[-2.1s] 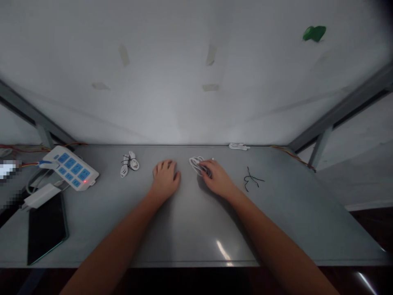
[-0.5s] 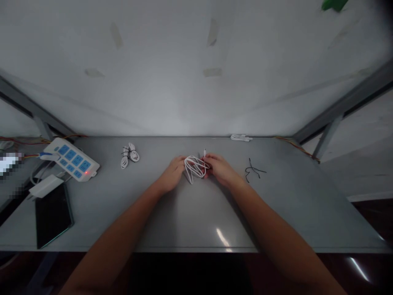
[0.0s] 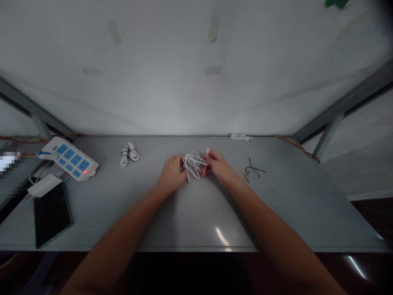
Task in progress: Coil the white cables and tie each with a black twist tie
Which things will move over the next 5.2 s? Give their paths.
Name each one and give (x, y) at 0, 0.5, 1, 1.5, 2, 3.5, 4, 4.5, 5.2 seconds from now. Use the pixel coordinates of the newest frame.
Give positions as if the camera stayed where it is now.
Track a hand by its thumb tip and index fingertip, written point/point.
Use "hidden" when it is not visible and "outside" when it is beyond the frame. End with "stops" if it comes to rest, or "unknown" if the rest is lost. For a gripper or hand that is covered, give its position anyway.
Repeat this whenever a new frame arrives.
white cable: (195, 164) (193, 160) (191, 163) (194, 160) (196, 158) (196, 162) (199, 166) (202, 165) (203, 168)
left hand: (186, 167)/(184, 164) (172, 154)/(172, 153) (182, 161)/(181, 157) (145, 149)/(149, 147) (131, 144)/(130, 141) (186, 163)/(184, 162) (178, 159)/(173, 155) (186, 172)/(191, 171) (196, 187)/(192, 176)
right hand: (201, 153)/(205, 158) (209, 148)/(210, 154) (208, 148)/(209, 154) unknown

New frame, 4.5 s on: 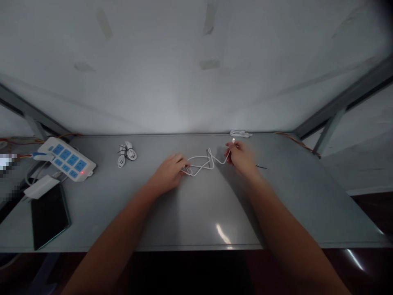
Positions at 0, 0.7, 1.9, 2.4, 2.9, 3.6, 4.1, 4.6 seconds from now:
white cable: (201, 163) (202, 166) (169, 167) (181, 167) (175, 173) (176, 167) (166, 159) (181, 159)
left hand: (185, 171)/(190, 169) (195, 185)/(191, 175) (163, 143)/(165, 153) (190, 168)/(184, 147) (176, 151)/(178, 160) (180, 152)/(181, 164) (162, 144)/(167, 156) (187, 159)/(185, 157)
right hand: (228, 142)/(226, 146) (227, 141)/(226, 146) (191, 178)/(193, 180) (195, 162)/(197, 171) (193, 165)/(196, 184) (212, 148)/(212, 152) (198, 163)/(195, 161) (192, 172)/(188, 179)

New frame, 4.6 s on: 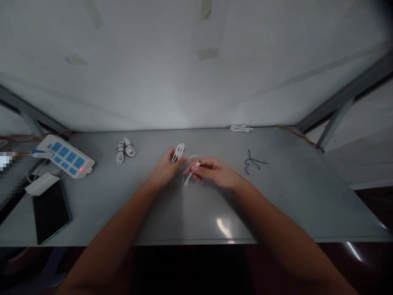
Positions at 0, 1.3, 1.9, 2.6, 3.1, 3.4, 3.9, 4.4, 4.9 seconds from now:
white cable: (180, 155) (191, 165) (189, 159) (186, 159) (186, 157) (188, 154) (191, 157) (189, 159) (187, 161)
black twist tie: (253, 160) (253, 160) (253, 160) (250, 158) (209, 159) (192, 157) (194, 156) (191, 159) (189, 159)
left hand: (186, 154)/(184, 152) (196, 167)/(198, 162) (182, 151)/(188, 153) (178, 152)/(185, 154) (178, 151)/(184, 152) (183, 151)/(186, 148) (186, 154)/(190, 153) (187, 157)/(189, 156) (190, 161)/(189, 153)
right hand: (191, 168)/(187, 175) (192, 156)/(192, 163) (212, 150)/(211, 152) (247, 156)/(254, 158) (211, 156)/(216, 156) (197, 165)/(199, 169) (193, 161)/(194, 163) (190, 167)/(185, 170) (193, 161)/(191, 165)

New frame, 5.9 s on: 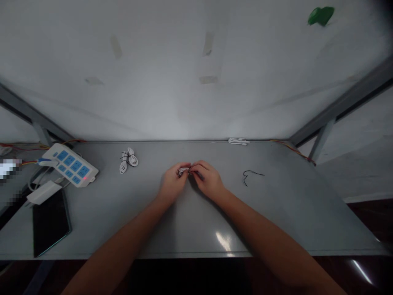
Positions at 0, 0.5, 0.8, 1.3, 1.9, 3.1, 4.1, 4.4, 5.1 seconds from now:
white cable: (186, 170) (185, 171) (186, 172) (189, 171) (189, 167) (193, 163) (190, 170) (189, 170) (192, 167)
left hand: (187, 170)/(191, 166) (187, 172)/(183, 155) (187, 171)/(190, 170) unknown
right hand: (194, 172)/(189, 175) (193, 174)/(187, 178) (197, 172)/(192, 175) (199, 169)/(196, 171) (198, 170)/(194, 174) (199, 164)/(199, 166) (198, 168)/(197, 171) (195, 168)/(195, 167) (194, 166)/(197, 171)

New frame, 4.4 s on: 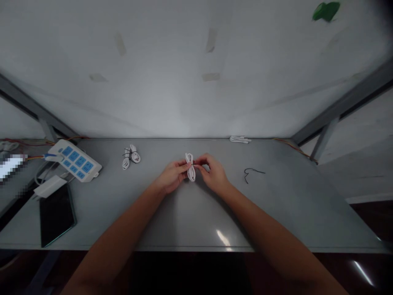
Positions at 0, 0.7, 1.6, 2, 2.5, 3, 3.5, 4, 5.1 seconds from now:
white cable: (190, 167) (193, 164) (194, 165) (194, 165) (186, 155) (184, 156) (188, 158) stops
black twist tie: (193, 165) (193, 163) (195, 163) (194, 165) (187, 154) (184, 155) (188, 157) stops
left hand: (194, 164)/(196, 164) (192, 169)/(198, 170) (196, 166)/(189, 165) (195, 168)/(192, 158) (184, 160)/(184, 152) (183, 164)/(182, 152) (180, 164)/(178, 152) unknown
right hand: (196, 165)/(196, 164) (195, 163)/(198, 168) (196, 162)/(199, 168) (199, 162)/(198, 166) (203, 162)/(201, 152) stops

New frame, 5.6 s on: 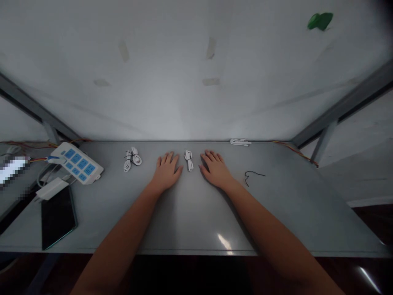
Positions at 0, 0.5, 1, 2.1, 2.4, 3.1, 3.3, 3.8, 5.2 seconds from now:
white cable: (189, 161) (189, 161) (189, 161) (189, 161) (189, 161) (182, 155) (159, 153) (148, 156) (143, 158)
white cable: (240, 143) (240, 143) (240, 143) (240, 143) (240, 143) (240, 143) (240, 143) (235, 143) (194, 162)
left hand: (181, 166)/(178, 156) (181, 166)/(178, 156) (181, 166)/(178, 156) (181, 166)/(178, 156) (181, 166)/(178, 156) (189, 171)/(190, 162) (172, 164)/(169, 156) (169, 164)/(167, 156) (188, 163)/(185, 165)
right hand: (201, 166)/(201, 155) (201, 166)/(202, 155) (201, 166)/(201, 155) (201, 166)/(201, 155) (201, 166)/(202, 155) (206, 161)/(207, 153) (218, 153)/(218, 149) (224, 150)/(222, 150) (199, 172)/(194, 168)

